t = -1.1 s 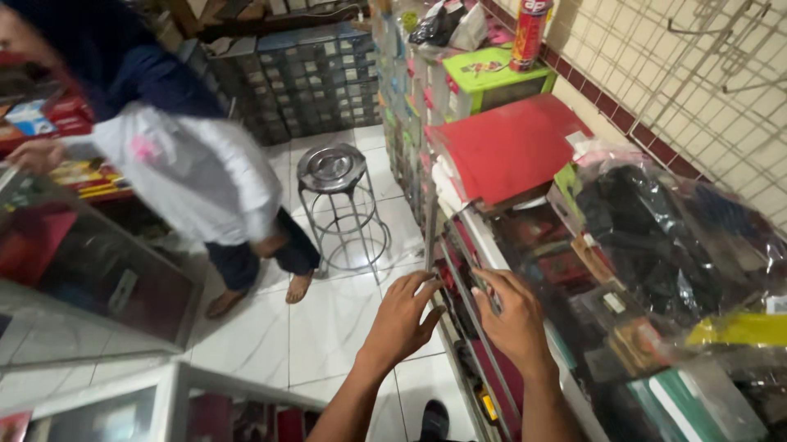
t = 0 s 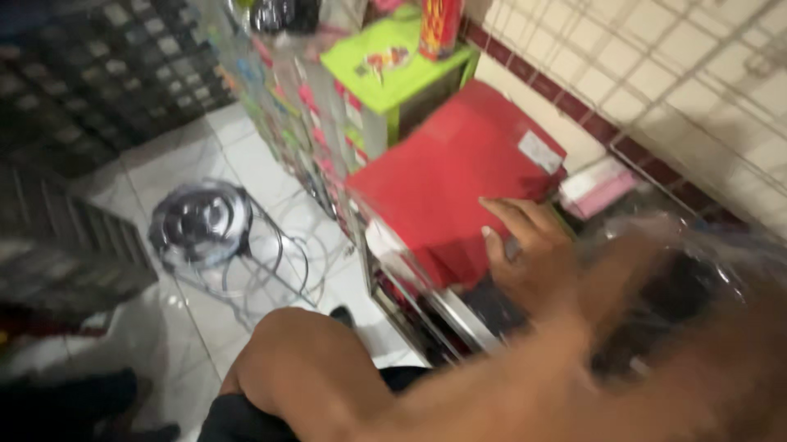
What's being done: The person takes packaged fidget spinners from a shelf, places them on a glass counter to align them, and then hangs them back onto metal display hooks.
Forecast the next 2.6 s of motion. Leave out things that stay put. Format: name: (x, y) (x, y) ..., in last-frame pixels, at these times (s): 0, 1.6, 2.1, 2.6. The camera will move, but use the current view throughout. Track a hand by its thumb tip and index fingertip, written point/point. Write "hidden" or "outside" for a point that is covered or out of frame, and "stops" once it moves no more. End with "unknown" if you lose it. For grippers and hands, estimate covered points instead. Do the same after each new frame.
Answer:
left hand: (606, 297)/(690, 223) outside outside outside
right hand: (489, 227)/(487, 195) outside outside outside

